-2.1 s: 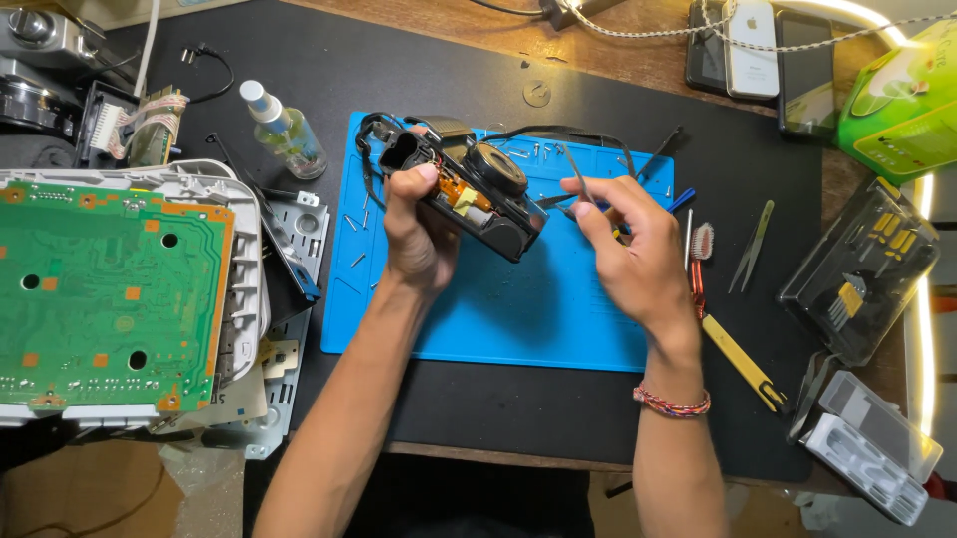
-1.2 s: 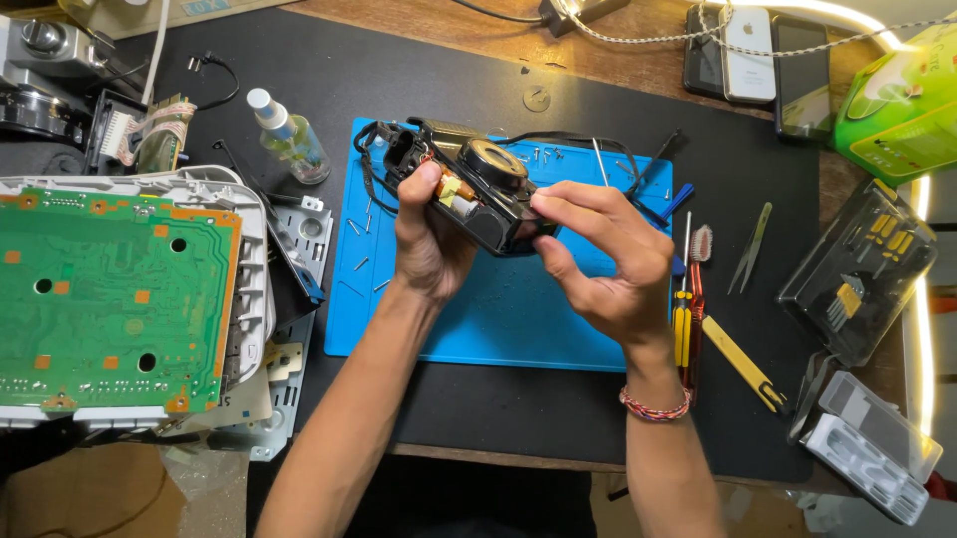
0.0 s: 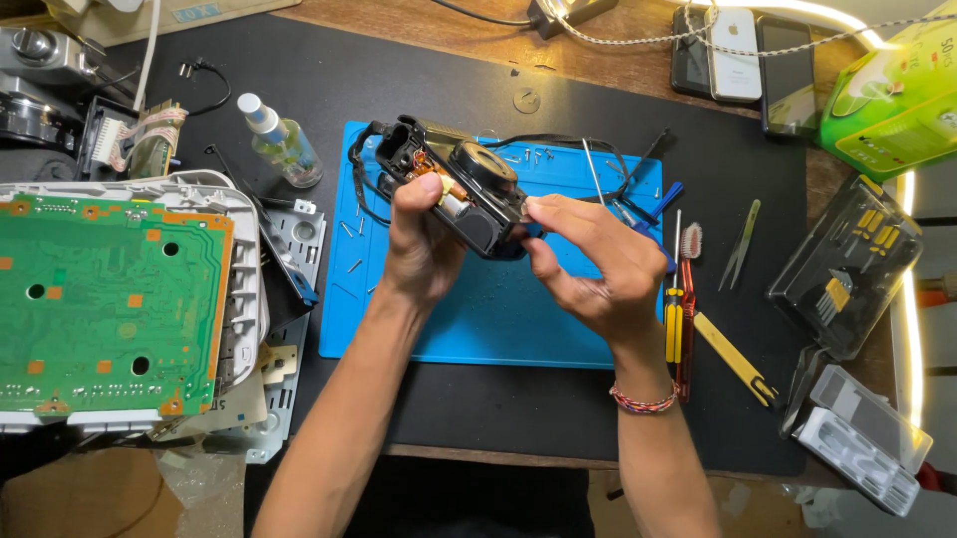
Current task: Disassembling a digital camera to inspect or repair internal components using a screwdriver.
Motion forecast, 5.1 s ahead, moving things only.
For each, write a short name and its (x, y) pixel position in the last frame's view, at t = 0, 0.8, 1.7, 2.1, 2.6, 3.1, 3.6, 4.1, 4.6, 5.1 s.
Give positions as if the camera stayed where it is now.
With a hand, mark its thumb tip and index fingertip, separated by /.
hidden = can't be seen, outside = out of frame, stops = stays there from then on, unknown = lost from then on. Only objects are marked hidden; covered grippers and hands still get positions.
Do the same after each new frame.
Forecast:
black camera body with strap: (453, 193) (509, 235) (520, 211) (519, 208) (503, 208) (482, 190) (507, 202) (512, 202) (521, 204) (491, 195)
black camera front cover with lens ring: (484, 169) (548, 219) (564, 205) (564, 205) (534, 206) (491, 157) (518, 164) (519, 165) (524, 169) (492, 159)
left hand: (438, 187)/(466, 176) (527, 242)/(493, 149) (526, 194)/(532, 178) (522, 175)/(529, 175) (494, 166)/(544, 175) (431, 145)/(499, 141) (475, 162)/(527, 173) (473, 157)/(528, 176) (480, 172)/(530, 179) (461, 167)/(503, 157)
right hand: (527, 234)/(528, 209) (529, 258)/(529, 195) (516, 229)/(543, 191) (521, 216)/(562, 186) (546, 214)/(549, 188) (544, 222)/(566, 169) (554, 209)/(571, 180) (560, 203)/(569, 186) (570, 209)/(578, 185) (606, 206)/(611, 187)

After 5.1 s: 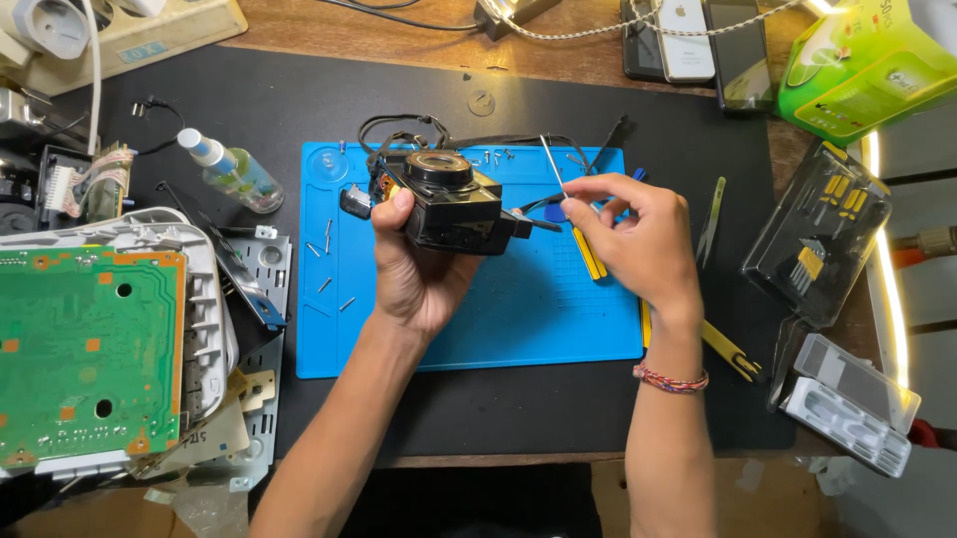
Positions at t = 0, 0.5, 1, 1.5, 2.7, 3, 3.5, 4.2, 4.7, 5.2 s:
black camera body with strap: (446, 206) (421, 199) (412, 199) (386, 187) (372, 175) (387, 174) (387, 206) (406, 211) (418, 203) (424, 190)
black camera front cover with lens ring: (443, 170) (411, 164) (399, 164) (388, 156) (385, 143) (402, 141) (421, 168) (446, 181) (458, 172) (458, 160)
yellow and black flathead screwdriver: (580, 239) (573, 218) (569, 221) (513, 260) (485, 250) (503, 254) (531, 269) (538, 267) (530, 265) (500, 238)
left hand: (411, 182)/(455, 167) (374, 173)/(426, 157) (371, 175)/(420, 157) (370, 169)/(404, 152) (405, 174)/(372, 144) (432, 185)/(377, 143) (422, 220)/(414, 160) (445, 229)/(440, 167) (460, 233)/(453, 170) (481, 233)/(451, 164)
right hand: (563, 205)/(565, 186) (562, 218)/(576, 187) (578, 204)/(563, 183) (503, 253)/(483, 247) (475, 220)/(450, 194) (483, 218)/(460, 194) (499, 236)/(488, 238) (513, 242)/(510, 254) (504, 236)/(509, 253) (509, 235)/(514, 262)

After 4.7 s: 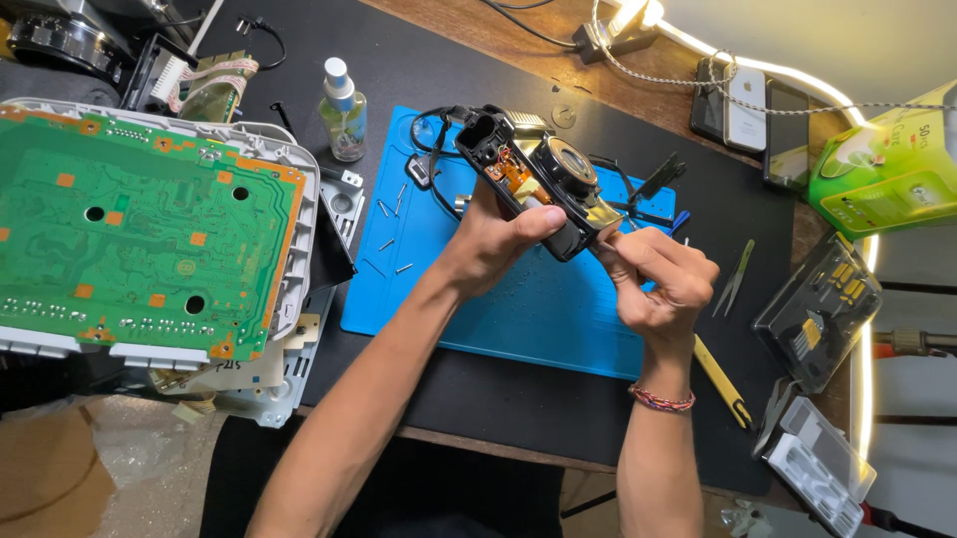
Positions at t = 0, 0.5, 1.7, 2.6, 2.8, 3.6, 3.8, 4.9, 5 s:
black camera body with strap: (526, 185) (520, 177) (542, 196) (544, 198) (545, 198) (552, 191) (553, 195) (545, 196) (543, 196)
black camera front cover with lens ring: (567, 167) (557, 157) (581, 197) (586, 199) (588, 199) (731, 106) stops
yellow and black flathead screwdriver: (628, 266) (602, 236) (624, 284) (621, 280) (619, 276) (626, 248) (615, 238) (591, 300) (591, 300)
left hand: (565, 222)/(564, 164) (569, 229)/(548, 160) (576, 255)/(561, 167) (581, 254)/(556, 168) (579, 251)/(552, 170) (590, 237)/(550, 175) (588, 233)/(552, 178) (511, 183)/(587, 178) (506, 188)/(582, 174)
right hand: (599, 236)/(599, 253) (607, 236)/(597, 263) (580, 276)/(589, 283) (591, 283)/(591, 278) (590, 282)/(591, 277) (605, 224)/(597, 235) (619, 219)/(599, 214) (592, 222)/(595, 203) (609, 212)/(604, 198)

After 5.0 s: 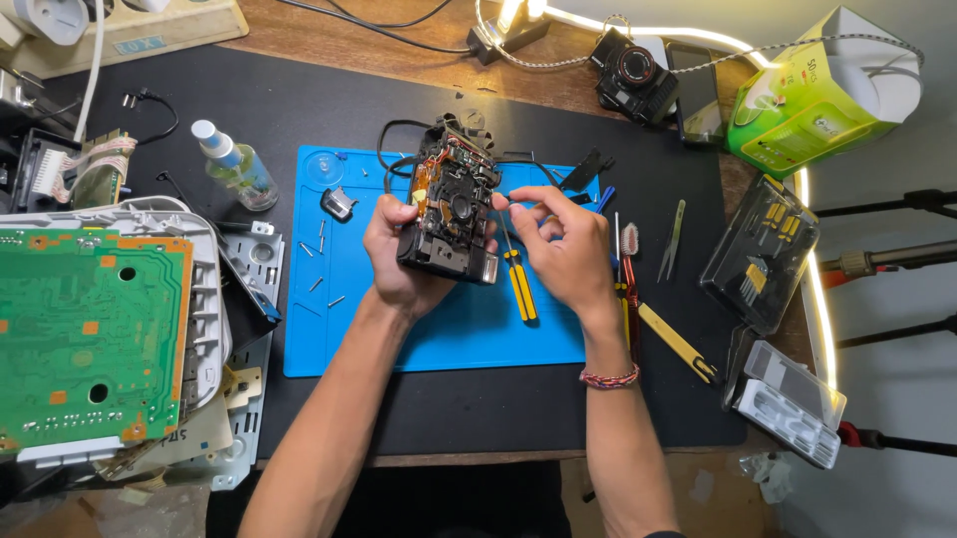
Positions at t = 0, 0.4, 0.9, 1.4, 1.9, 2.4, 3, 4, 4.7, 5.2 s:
black camera body with strap: (452, 206) (462, 200) (528, 215) (536, 212) (518, 180) stops
black camera front cover with lens ring: (634, 76) (634, 76) (634, 76) (634, 76) (634, 76) (633, 75) (614, 84) (514, 226) (509, 221) (503, 213)
left hand: (407, 209)/(483, 178) (441, 229)/(480, 200) (513, 247)/(485, 170) (505, 231)/(468, 184) (652, 210)/(645, 155) (659, 151)/(644, 115) (639, 78)/(591, 43) (487, 229)/(486, 169) (471, 226)/(490, 228) (466, 219)/(490, 233)
right hand: (520, 208)/(514, 196) (454, 280)/(495, 161) (562, 263)/(557, 182) (570, 235)/(566, 193) (659, 146)/(672, 117) (651, 108)/(690, 46) (613, 130)/(672, 38) (573, 203)/(576, 168) (551, 228)/(545, 229) (549, 215)/(540, 242)

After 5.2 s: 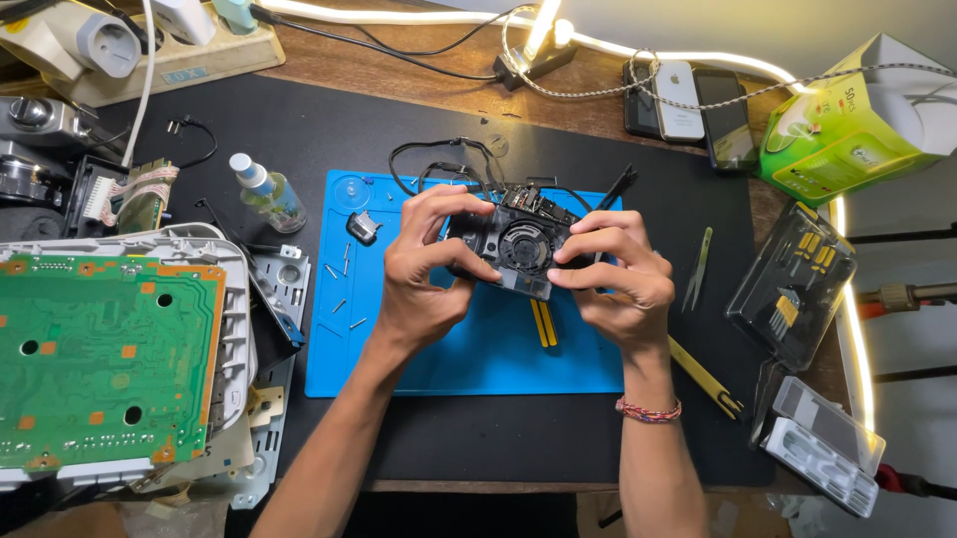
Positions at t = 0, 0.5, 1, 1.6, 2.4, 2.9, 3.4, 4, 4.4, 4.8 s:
black camera body with strap: (531, 205) (531, 205) (531, 205) (531, 205) (540, 230) (540, 230) (534, 237) (509, 253) (506, 262) (506, 265)
black camera front cover with lens ring: (516, 248) (523, 254) (496, 247) (492, 257) (465, 284) (463, 292) (390, 269) stops
left hand: (478, 255)/(500, 273) (478, 266)/(513, 275) (464, 241)/(449, 185) (452, 246)/(457, 204) (431, 247)/(441, 232) (428, 262)/(434, 237) (480, 278)/(459, 180) (484, 294)/(466, 171) (490, 308)/(497, 188) (490, 313)/(500, 202)
right hand: (562, 253)/(551, 282) (565, 256)/(555, 289) (535, 272)/(548, 209) (541, 266)/(536, 229) (568, 242)/(570, 215) (534, 266)/(555, 204) (520, 265)/(559, 219) (501, 284)/(533, 249) (504, 289)/(526, 268) (501, 294)/(528, 264)

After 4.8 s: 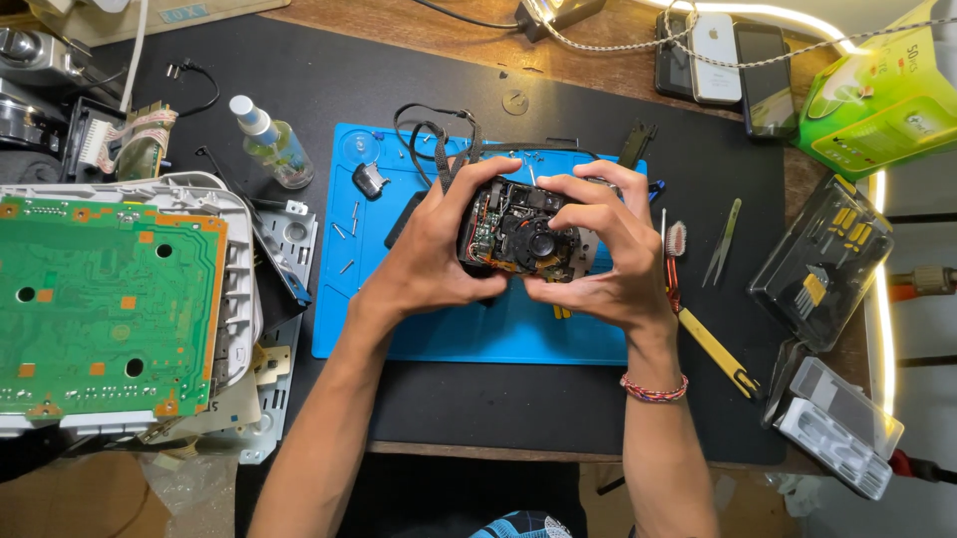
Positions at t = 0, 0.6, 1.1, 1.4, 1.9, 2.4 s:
black camera body with strap: (523, 230) (473, 207) (442, 225) (460, 229) (499, 239) (496, 237)
black camera front cover with lens ring: (401, 229) (401, 229) (483, 280) (566, 189) (610, 187) (608, 184)
left hand: (505, 279)/(521, 160) (458, 253)/(433, 151) (442, 278)/(393, 176) (458, 280)/(411, 174) (482, 282)/(476, 187) (462, 285)/(462, 189)
right hand: (517, 260)/(549, 228) (502, 269)/(590, 156) (455, 302)/(519, 180) (555, 234)/(654, 139) (596, 224)/(674, 155) (547, 274)/(560, 233)

